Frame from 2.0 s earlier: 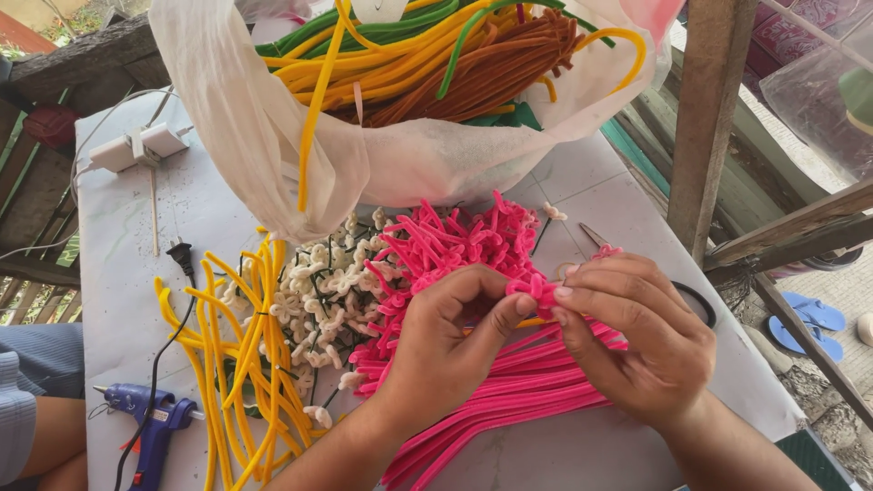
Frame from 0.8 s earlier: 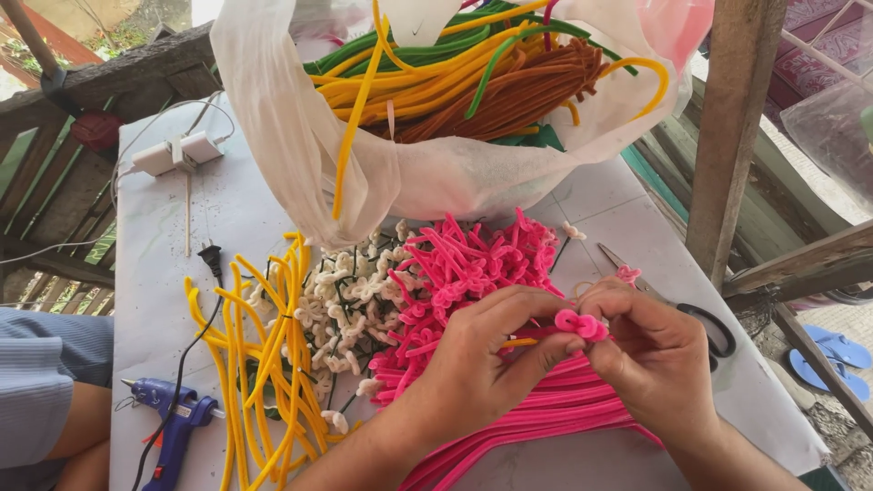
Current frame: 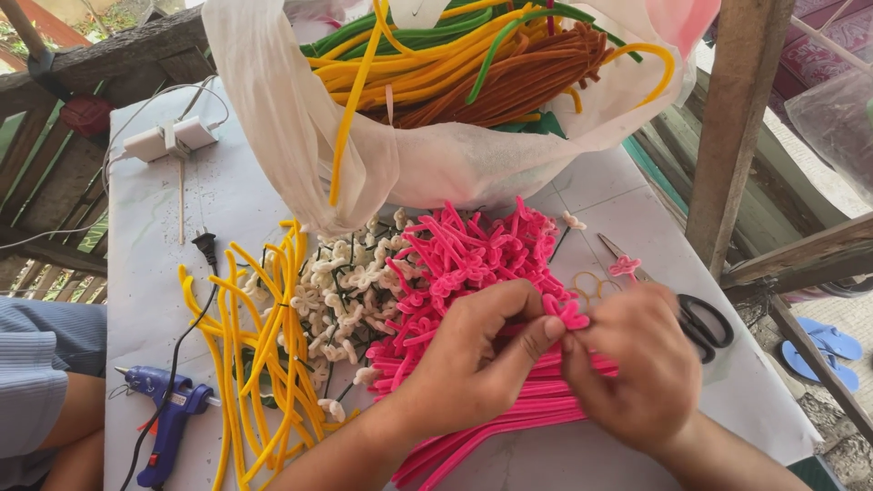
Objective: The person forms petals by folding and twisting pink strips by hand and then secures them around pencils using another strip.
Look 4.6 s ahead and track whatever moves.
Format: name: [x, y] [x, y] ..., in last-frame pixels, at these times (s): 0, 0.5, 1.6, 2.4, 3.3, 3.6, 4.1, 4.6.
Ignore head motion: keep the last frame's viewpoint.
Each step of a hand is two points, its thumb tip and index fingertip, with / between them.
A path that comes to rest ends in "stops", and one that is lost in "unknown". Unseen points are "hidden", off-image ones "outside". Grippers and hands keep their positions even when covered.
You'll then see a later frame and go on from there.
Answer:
pink pipe-cleaner flower: [565, 312] [568, 316] [562, 345] [555, 283] [575, 304] [577, 294] [582, 343] [570, 303]
left hand: [559, 322]/[530, 346] [552, 324]/[531, 337] [538, 348]/[542, 346] [547, 288]/[546, 292] [553, 313]/[568, 305] [567, 311]/[569, 296] [566, 354]/[554, 337] [549, 319]/[537, 328]
right hand: [568, 334]/[577, 338] [570, 331]/[581, 315] [557, 345]/[577, 370] [571, 301]/[583, 294] [578, 307]/[577, 306] [576, 309]/[578, 298] [591, 341]/[573, 357] [572, 314]/[573, 302]

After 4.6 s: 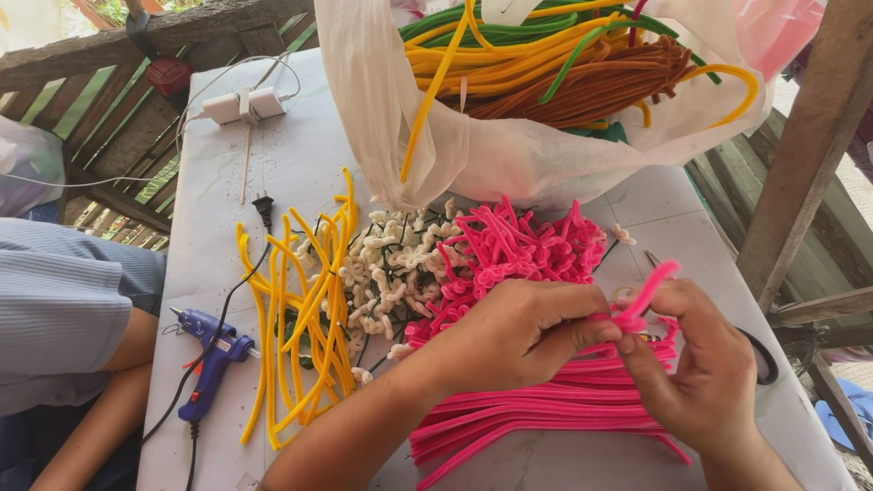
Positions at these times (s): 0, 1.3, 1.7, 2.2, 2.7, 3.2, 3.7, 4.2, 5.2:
pink pipe-cleaner flower: [629, 319] [626, 344] [635, 355] [618, 331] [615, 332] [616, 315] [622, 349] [606, 296] [602, 269]
left hand: [611, 330]/[595, 338] [619, 350]/[611, 336] [627, 355]/[617, 334] [622, 345]/[612, 333] [624, 339]/[589, 351] [621, 316]/[573, 348] [621, 360]/[605, 367] [608, 308]/[599, 305] [591, 281]/[591, 270]
right hand: [626, 331]/[629, 320] [622, 358]/[627, 345] [656, 347]/[630, 367] [627, 333]/[615, 360] [621, 353]/[610, 387] [616, 331]/[609, 339] [628, 349]/[616, 327] [616, 330]/[617, 319] [603, 321]/[602, 291]

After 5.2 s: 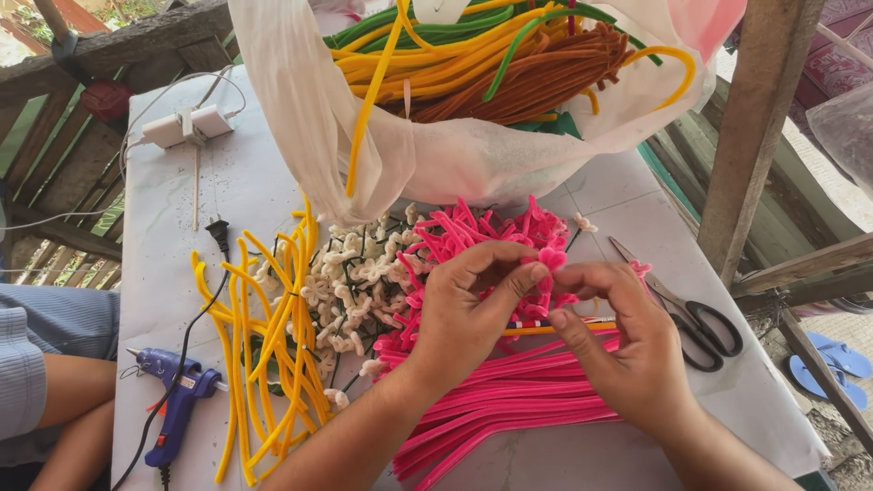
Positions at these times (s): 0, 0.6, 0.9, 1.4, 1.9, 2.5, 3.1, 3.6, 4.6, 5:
pink pipe-cleaner flower: [551, 259] [556, 294] [577, 285] [577, 297] [568, 299] [569, 317] [566, 301] [566, 294] [568, 296] [571, 313]
left hand: [541, 272]/[540, 262] [551, 298]/[551, 298] [555, 296]/[542, 313] [573, 305]/[570, 295] [562, 297]/[562, 298] [560, 328]/[561, 327] [566, 315]/[560, 308] [561, 298]/[559, 293] [564, 302]/[564, 303] [558, 329]/[570, 328]
right hand: [557, 311]/[555, 281] [555, 314]/[558, 300] [581, 305]/[580, 293] [577, 313]/[575, 303] [587, 308]/[584, 305] [585, 322]/[581, 325] [581, 304]/[577, 307] [586, 301]/[581, 299] [578, 300]/[580, 304] [587, 323]/[585, 325]

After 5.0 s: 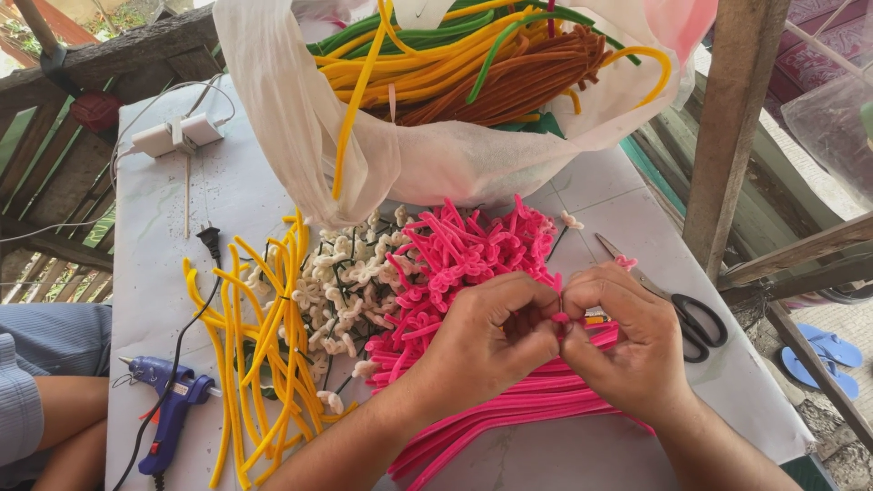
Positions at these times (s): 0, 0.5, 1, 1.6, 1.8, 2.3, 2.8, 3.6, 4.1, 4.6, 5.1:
pink pipe-cleaner flower: [559, 315] [559, 298] [561, 318] [553, 290] [556, 296] [558, 301] [562, 297] [559, 293] [556, 309] [522, 301] hidden
pair of pencils, yellow and red-white: [562, 322] [562, 322] [562, 322] [562, 322] [562, 322] [562, 322] [562, 322] [562, 322] [536, 323] [518, 323] [504, 324]
left hand: [547, 330]/[558, 329] [551, 307]/[555, 291] [543, 333]/[553, 329] [552, 297]/[558, 278] [556, 306]/[562, 291] [563, 309]/[556, 303] [557, 308]/[558, 307] [559, 302]/[563, 288] [561, 312]/[565, 294] [512, 303]/[527, 288] [390, 247]/[387, 200]
right hand: [575, 325]/[573, 326] [578, 302]/[572, 300] [571, 323]/[573, 330] [586, 294]/[576, 285] [582, 301]/[575, 298] [582, 301]/[572, 301] [577, 300]/[572, 304] [579, 296]/[576, 302] [565, 299]/[554, 296] [543, 284]/[531, 273] [518, 323]/[523, 320]

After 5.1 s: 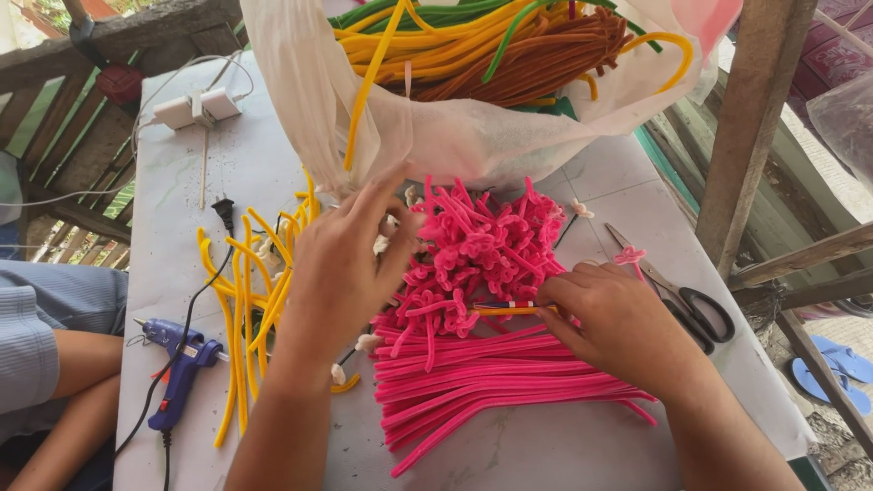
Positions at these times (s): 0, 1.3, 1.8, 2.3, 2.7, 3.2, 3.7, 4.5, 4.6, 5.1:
pair of pencils, yellow and red-white: [529, 308] [532, 160] [512, 212] [509, 289] [536, 290] [557, 296] [562, 299] [633, 338] [646, 317] [610, 315]
long pink pipe cleaner: hidden [727, 250] [643, 255] [548, 293] [578, 283] [585, 290] [587, 291] [608, 295] [571, 289] [574, 285]
left hand: [422, 225]/[421, 177] [458, 236]/[486, 213] [540, 289]/[543, 273] [576, 317]/[568, 323] [532, 300]/[532, 277] [525, 289]/[492, 323] [516, 302]/[533, 297] [538, 323]/[532, 337] [531, 318]/[527, 323] [531, 311]/[542, 305]
right hand: [539, 311]/[544, 308] [701, 263]/[655, 233] [642, 272]/[616, 250] [573, 306]/[549, 283] [625, 284]/[599, 264] [608, 285]/[586, 280] [607, 287]/[586, 277] [688, 290]/[627, 272] [607, 282]/[570, 277] [616, 257]/[595, 260]

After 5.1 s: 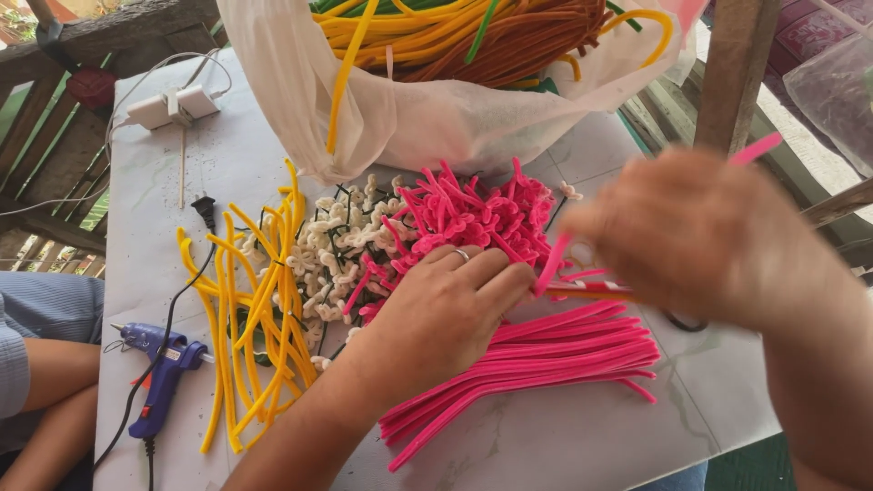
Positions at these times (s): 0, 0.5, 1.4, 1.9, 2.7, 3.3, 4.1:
pair of pencils, yellow and red-white: [587, 289] [576, 282] [568, 258] [597, 245] [621, 203] [586, 217] [539, 215]
long pink pipe cleaner: [552, 262] [545, 276] [529, 265] [519, 259] [560, 237] [532, 275] [520, 258]
left hand: [514, 291]/[524, 285] [522, 284]/[512, 280] [508, 267]/[498, 271] [494, 269]/[496, 266] [525, 327]/[542, 224] [529, 293]/[530, 269] [524, 268]/[519, 254]
right hand: [588, 231]/[569, 236] [604, 253]/[580, 250] [578, 310]/[570, 316] [553, 272]/[528, 261] [568, 244]/[566, 273] [551, 297]/[539, 267] [532, 258]/[547, 262]

